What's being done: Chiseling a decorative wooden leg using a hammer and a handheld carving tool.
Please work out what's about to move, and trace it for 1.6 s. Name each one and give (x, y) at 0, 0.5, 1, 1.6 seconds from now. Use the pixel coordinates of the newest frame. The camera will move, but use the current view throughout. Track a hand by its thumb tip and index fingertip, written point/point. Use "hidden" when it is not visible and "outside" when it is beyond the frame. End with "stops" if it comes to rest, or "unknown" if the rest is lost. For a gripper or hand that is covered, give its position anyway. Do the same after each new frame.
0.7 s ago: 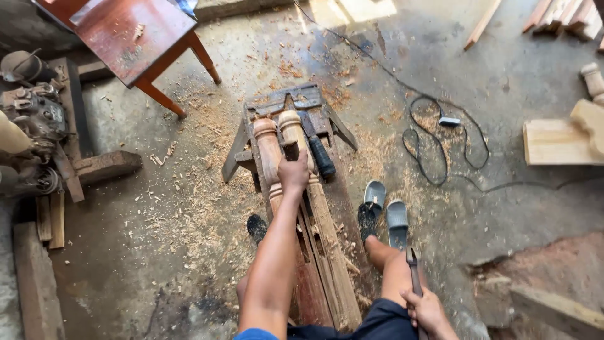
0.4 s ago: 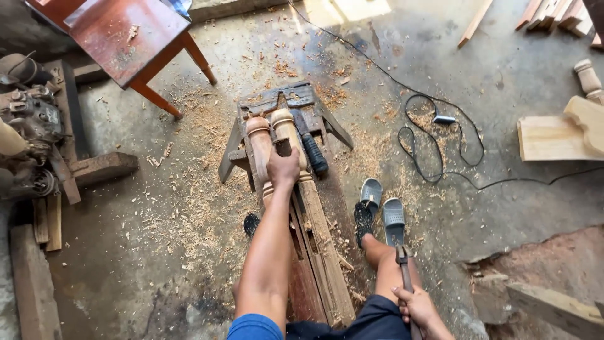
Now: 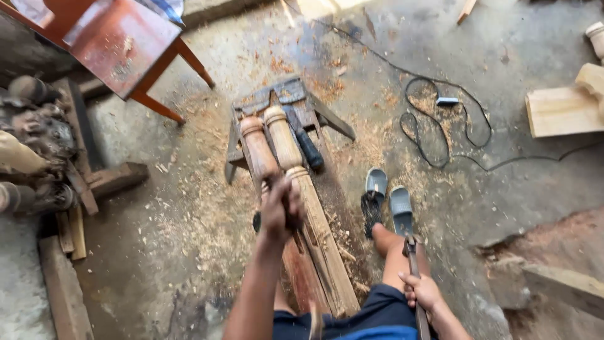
wooden-handled chisel: (286, 203) (308, 254) (286, 211) (291, 201)
left hand: (287, 181)/(291, 178) (346, 257)/(349, 251) (310, 201)/(299, 200) (313, 192)/(300, 188)

